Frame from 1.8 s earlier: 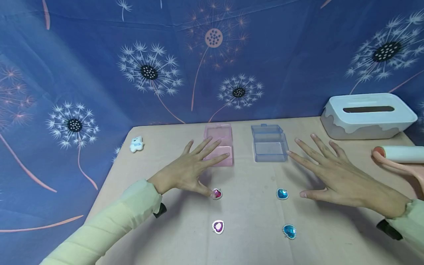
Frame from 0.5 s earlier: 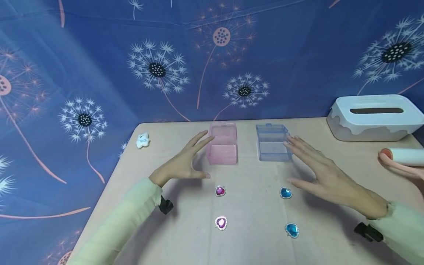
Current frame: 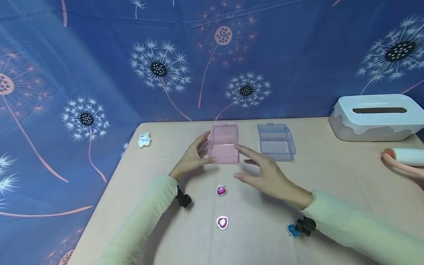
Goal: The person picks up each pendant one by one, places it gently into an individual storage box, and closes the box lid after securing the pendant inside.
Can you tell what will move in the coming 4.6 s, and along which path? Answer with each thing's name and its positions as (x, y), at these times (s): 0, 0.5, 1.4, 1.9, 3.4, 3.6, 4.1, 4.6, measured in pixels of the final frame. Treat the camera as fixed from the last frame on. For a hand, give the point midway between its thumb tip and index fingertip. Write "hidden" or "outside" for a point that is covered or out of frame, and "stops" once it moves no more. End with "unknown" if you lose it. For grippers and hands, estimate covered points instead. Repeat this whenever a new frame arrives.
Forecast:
pink heart pendant: (222, 191) (222, 191) (223, 192) (224, 186) (217, 147) (216, 148) hidden hidden
right hand: (241, 162) (222, 184) (224, 197) (226, 190) (220, 150) stops

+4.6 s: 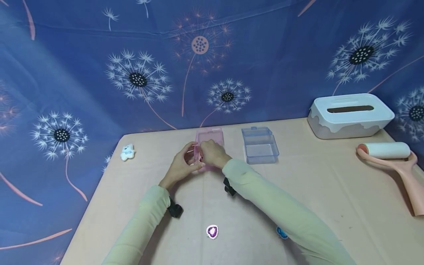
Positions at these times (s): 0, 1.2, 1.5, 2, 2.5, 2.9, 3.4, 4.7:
pink heart pendant: (212, 232) (213, 235) (212, 236) (211, 223) (210, 169) (212, 148) (212, 152) (213, 156)
right hand: (207, 159) (217, 243) (218, 241) (215, 228) (211, 173) (214, 151) (216, 157) (218, 160)

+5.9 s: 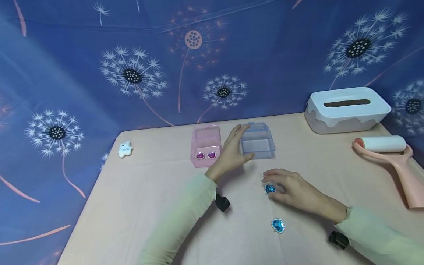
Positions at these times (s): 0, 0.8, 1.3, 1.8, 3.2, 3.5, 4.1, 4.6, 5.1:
blue heart pendant: (270, 189) (272, 192) (272, 187) (268, 156) (247, 144) (247, 146) stops
right hand: (271, 190) (274, 195) (276, 190) (272, 160) (251, 147) (252, 149) (253, 148) (266, 159) (275, 227)

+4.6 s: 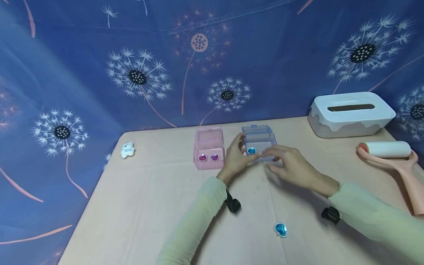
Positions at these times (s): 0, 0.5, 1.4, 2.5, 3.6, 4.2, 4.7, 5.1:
blue heart pendant: (281, 230) (281, 230) (281, 229) (271, 136) (263, 146) (263, 148) stops
right hand: (270, 162) (278, 230) (282, 234) (273, 138) (267, 149) (266, 151) (267, 132) (286, 117)

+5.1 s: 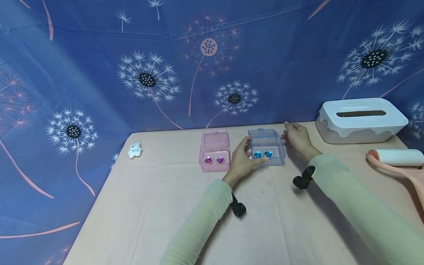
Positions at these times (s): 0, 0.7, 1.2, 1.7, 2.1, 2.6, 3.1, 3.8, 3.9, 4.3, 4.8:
left hand: (265, 148) (265, 148) (263, 147) (264, 147) (264, 145) (264, 145) (263, 144) (215, 140) (210, 145) (210, 153) (212, 153)
right hand: (293, 122) (288, 117) (284, 124) (282, 143) (282, 147) (281, 148) (281, 147) (243, 119) (238, 122) (233, 133) (230, 131)

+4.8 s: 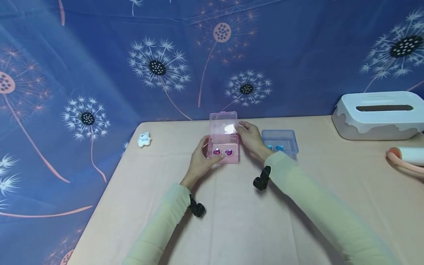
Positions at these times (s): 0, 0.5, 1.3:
right hand: (241, 124) (236, 118) (233, 133)

